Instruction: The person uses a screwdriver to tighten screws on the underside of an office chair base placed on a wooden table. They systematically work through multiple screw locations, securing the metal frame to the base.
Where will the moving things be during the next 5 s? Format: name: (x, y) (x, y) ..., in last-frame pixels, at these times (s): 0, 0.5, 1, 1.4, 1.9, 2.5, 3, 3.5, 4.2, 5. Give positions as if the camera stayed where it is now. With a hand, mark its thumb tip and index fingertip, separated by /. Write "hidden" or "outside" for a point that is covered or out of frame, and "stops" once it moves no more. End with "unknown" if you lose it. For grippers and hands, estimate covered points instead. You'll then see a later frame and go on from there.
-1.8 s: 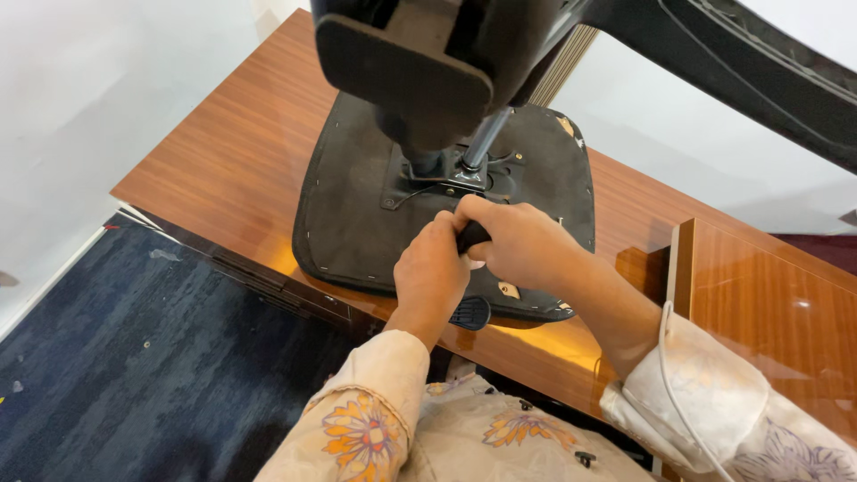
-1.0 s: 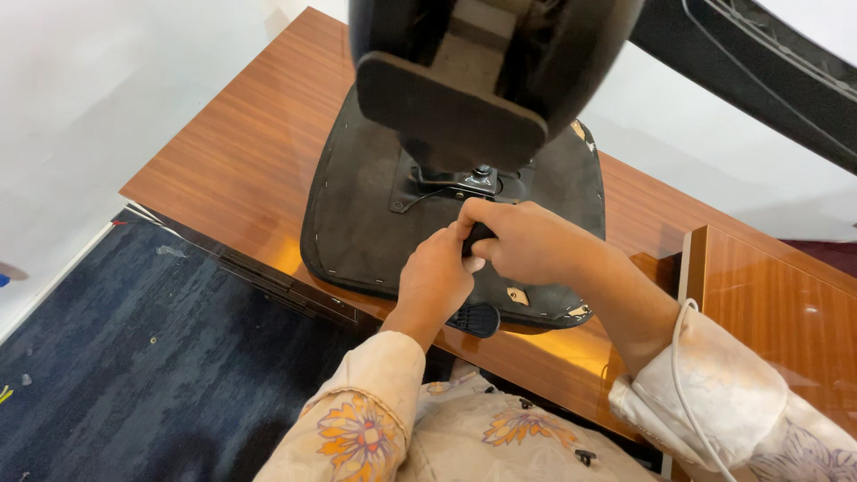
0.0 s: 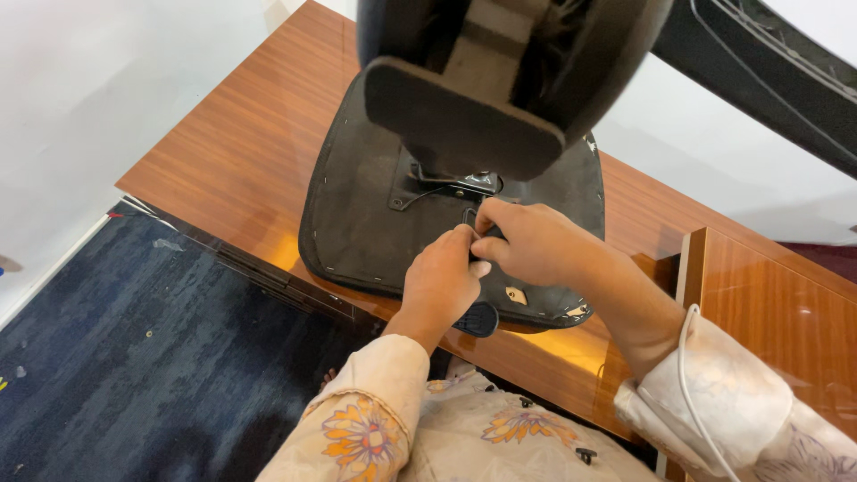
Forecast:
black-handled screwdriver: (485, 236) (477, 238) (482, 244) (485, 238) (479, 233) (495, 238) (491, 243) (487, 241) (496, 247) (500, 258)
left hand: (482, 265)/(474, 248) (476, 271)/(464, 254) (483, 271)/(463, 252) (479, 266)/(465, 252) (474, 260)/(465, 247) (486, 268)/(467, 254) (487, 269)/(470, 246) (486, 267)/(472, 256) (489, 275)/(480, 255) (494, 281)/(480, 257)
right hand: (479, 249)/(484, 233) (465, 244)/(481, 226) (467, 239)/(490, 221) (476, 256)/(483, 225) (465, 250)/(469, 219) (479, 253)/(492, 226) (478, 237)/(501, 237) (477, 240)/(493, 239) (493, 260)/(505, 246) (488, 278)/(497, 255)

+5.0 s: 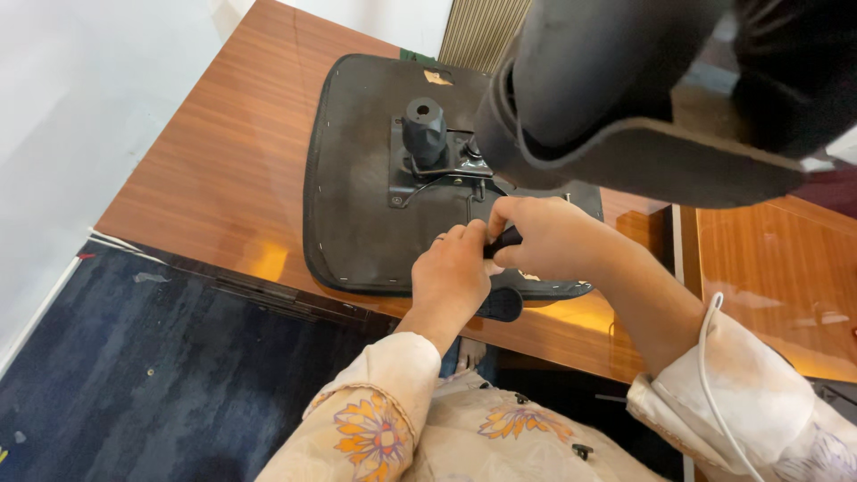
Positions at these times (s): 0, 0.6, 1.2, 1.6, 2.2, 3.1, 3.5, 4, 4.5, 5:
black-handled screwdriver: (502, 241) (496, 231) (492, 219) (477, 244) (484, 218) stops
left hand: (497, 264)/(481, 243) (492, 260)/(490, 238) (488, 255)/(484, 236) (497, 253)/(473, 233) (491, 246)/(475, 229) (483, 250)/(457, 234) (484, 252)/(455, 232) (481, 250)/(457, 227) (482, 249)/(458, 237) (475, 253)/(461, 235)
right hand: (494, 263)/(499, 239) (481, 241)/(488, 223) (478, 232)/(477, 203) (471, 226)/(491, 241) (474, 222)/(480, 211) (476, 221)/(481, 207) (474, 226)/(485, 212) (465, 231)/(468, 218) (464, 229)/(474, 210) (469, 228)/(480, 196)

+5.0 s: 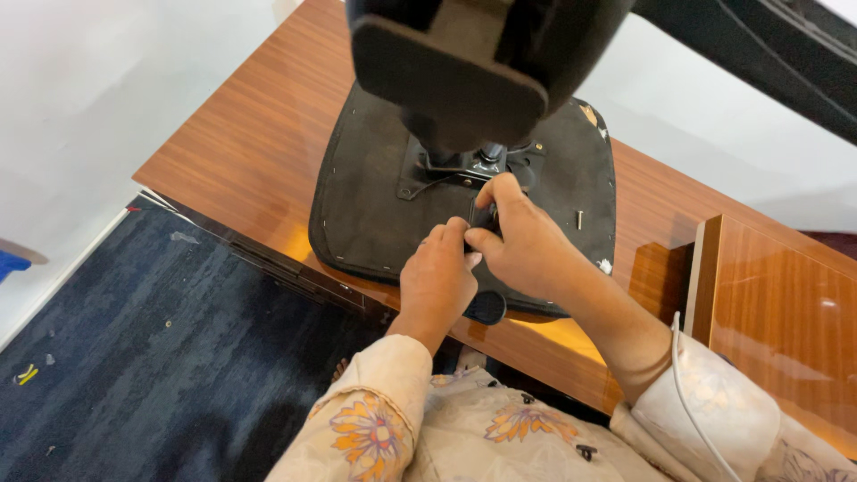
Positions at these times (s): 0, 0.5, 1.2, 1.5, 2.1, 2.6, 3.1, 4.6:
black-handled screwdriver: (482, 222) (482, 221) (481, 225) (480, 227) (489, 238) (495, 230) (499, 230) (487, 219)
left hand: (477, 258)/(465, 238) (480, 255)/(463, 238) (478, 255)/(460, 237) (478, 254)/(464, 235) (445, 372)/(439, 379) (452, 410)/(451, 411) (440, 402)/(435, 398) (477, 248)/(473, 235)
right hand: (470, 231)/(486, 200) (472, 235)/(483, 214) (472, 235)/(487, 209) (469, 240)/(484, 213) (479, 246)/(494, 214) (489, 243)/(506, 213) (487, 237)/(507, 211) (470, 219)/(488, 195)

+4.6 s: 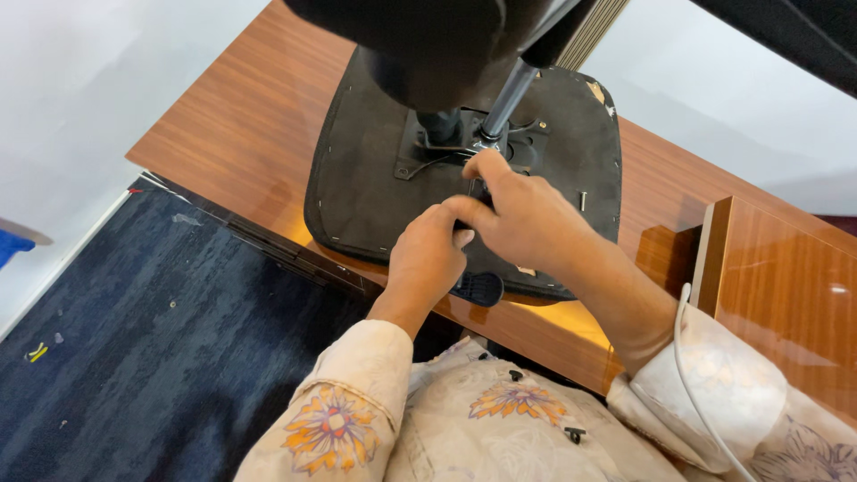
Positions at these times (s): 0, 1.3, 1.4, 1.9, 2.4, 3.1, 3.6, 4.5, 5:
left hand: (467, 235)/(463, 221) (471, 230)/(457, 209) (470, 232)/(463, 204) (471, 234)/(468, 200) (474, 233)/(452, 215) (473, 233)/(464, 213) (476, 229)/(464, 205) (475, 234)/(457, 214) (475, 233)/(463, 209)
right hand: (455, 204)/(475, 180) (463, 209)/(473, 195) (467, 215)/(462, 198) (466, 217)/(462, 202) (457, 214)/(472, 195) (458, 214)/(462, 194) (460, 205)/(473, 190) (465, 211)/(478, 209) (466, 214)/(469, 203)

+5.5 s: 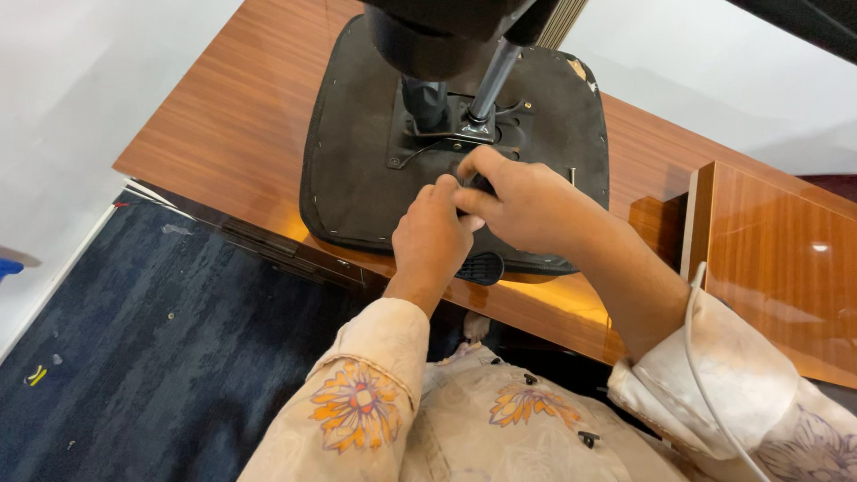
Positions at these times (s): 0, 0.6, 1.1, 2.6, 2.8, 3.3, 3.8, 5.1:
black-handled screwdriver: (475, 190) (475, 185) (472, 182) (470, 196) (477, 193) (486, 198) (487, 205) (469, 198)
left hand: (475, 221)/(456, 195) (475, 212)/(459, 193) (477, 215)/(456, 197) (480, 214)/(473, 183) (481, 216)/(472, 189) (489, 224)/(477, 204) (491, 234)/(473, 205) (465, 224)/(453, 209)
right hand: (465, 198)/(469, 182) (472, 184)/(485, 165) (464, 191)/(474, 177) (474, 208)/(464, 193) (477, 210)/(471, 182) (477, 196)/(492, 195) (476, 190)/(496, 191) (458, 191)/(484, 164)

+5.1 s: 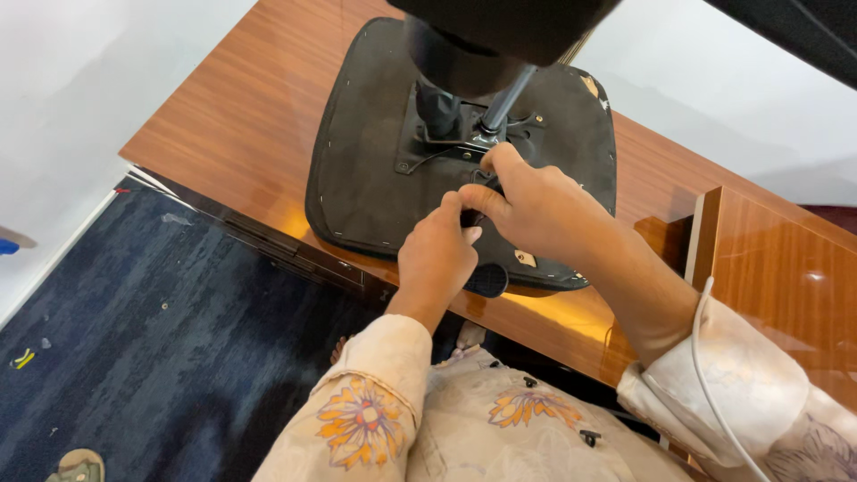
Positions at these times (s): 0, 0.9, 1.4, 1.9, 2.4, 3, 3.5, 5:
left hand: (474, 231)/(462, 215) (484, 222)/(483, 194) (490, 221)/(478, 198) (490, 225)/(473, 203) (490, 223)/(476, 199) (482, 221)/(473, 201) (490, 223)/(474, 202) (478, 234)/(470, 215)
right hand: (471, 198)/(497, 172) (484, 204)/(476, 192) (487, 205)/(480, 191) (469, 186)/(483, 184) (470, 191)/(485, 193) (470, 189)/(484, 182) (487, 203)/(478, 190) (463, 204)/(478, 193)

